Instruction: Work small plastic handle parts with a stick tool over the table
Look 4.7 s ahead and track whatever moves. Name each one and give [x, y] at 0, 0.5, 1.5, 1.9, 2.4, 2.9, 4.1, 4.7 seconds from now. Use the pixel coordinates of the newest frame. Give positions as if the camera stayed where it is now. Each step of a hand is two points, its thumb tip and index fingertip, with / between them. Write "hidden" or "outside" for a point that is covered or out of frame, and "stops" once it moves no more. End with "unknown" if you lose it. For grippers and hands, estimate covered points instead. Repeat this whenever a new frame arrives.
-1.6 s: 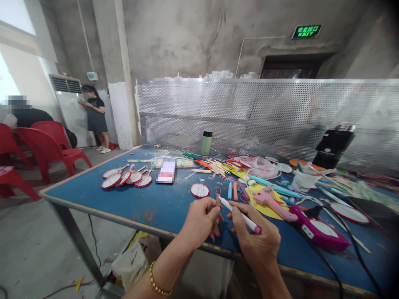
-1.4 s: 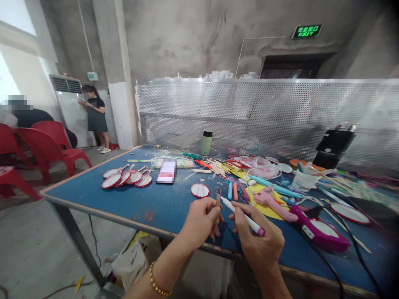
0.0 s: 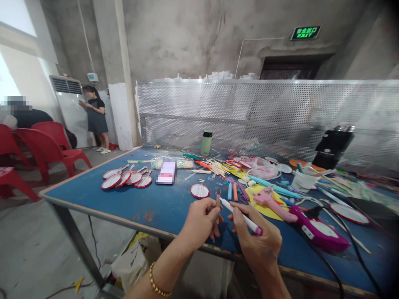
right hand: [237, 209]/[230, 206] [237, 209]/[232, 206] [236, 210]/[230, 208] [235, 210]/[229, 208] [237, 210]/[230, 208] [237, 210]/[231, 209] [243, 208]/[238, 204] [243, 207]/[240, 205]

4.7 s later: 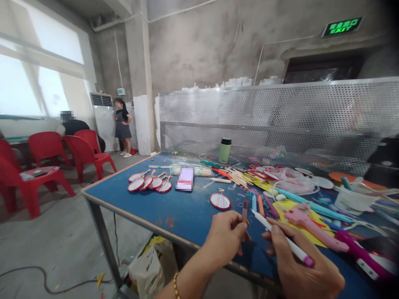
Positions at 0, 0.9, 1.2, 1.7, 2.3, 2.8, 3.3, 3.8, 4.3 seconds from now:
white marker with magenta end: [282, 238] [283, 242] [279, 242] [277, 242] [278, 242] [277, 241] [278, 241] [280, 241] [292, 237]
right hand: [275, 226]/[270, 223] [273, 232]/[265, 226] [270, 233]/[262, 228] [268, 233]/[260, 228] [270, 232]/[262, 229] [267, 232]/[260, 228] [268, 230]/[260, 227] [272, 230]/[262, 227] [284, 228]/[279, 218]

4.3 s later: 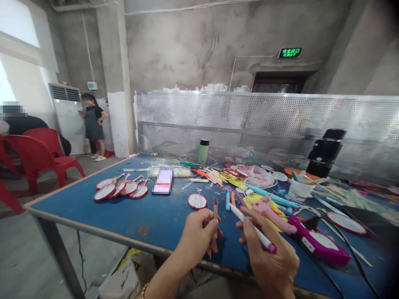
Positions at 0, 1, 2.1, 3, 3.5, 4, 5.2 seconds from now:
flat wooden craft stick: [216, 216] [216, 221] [215, 220] [215, 219] [215, 218] [214, 217] [226, 223]
white marker with magenta end: [251, 228] [223, 192] [224, 196] stops
orange marker: [233, 199] [233, 199] [233, 199] [241, 209] [241, 205] [297, 214] [273, 260]
left hand: [220, 221]/[221, 225] [220, 221]/[222, 225] [221, 221]/[220, 226] [220, 221]/[219, 228] [222, 220]/[219, 227] [222, 220]/[218, 227] [234, 227]/[232, 228]
right hand: [248, 219]/[244, 210] [226, 191]/[220, 189] [240, 190]/[237, 193] [236, 201]/[234, 210] [234, 197]/[234, 202] [263, 197]/[258, 194] [244, 232]/[239, 228]

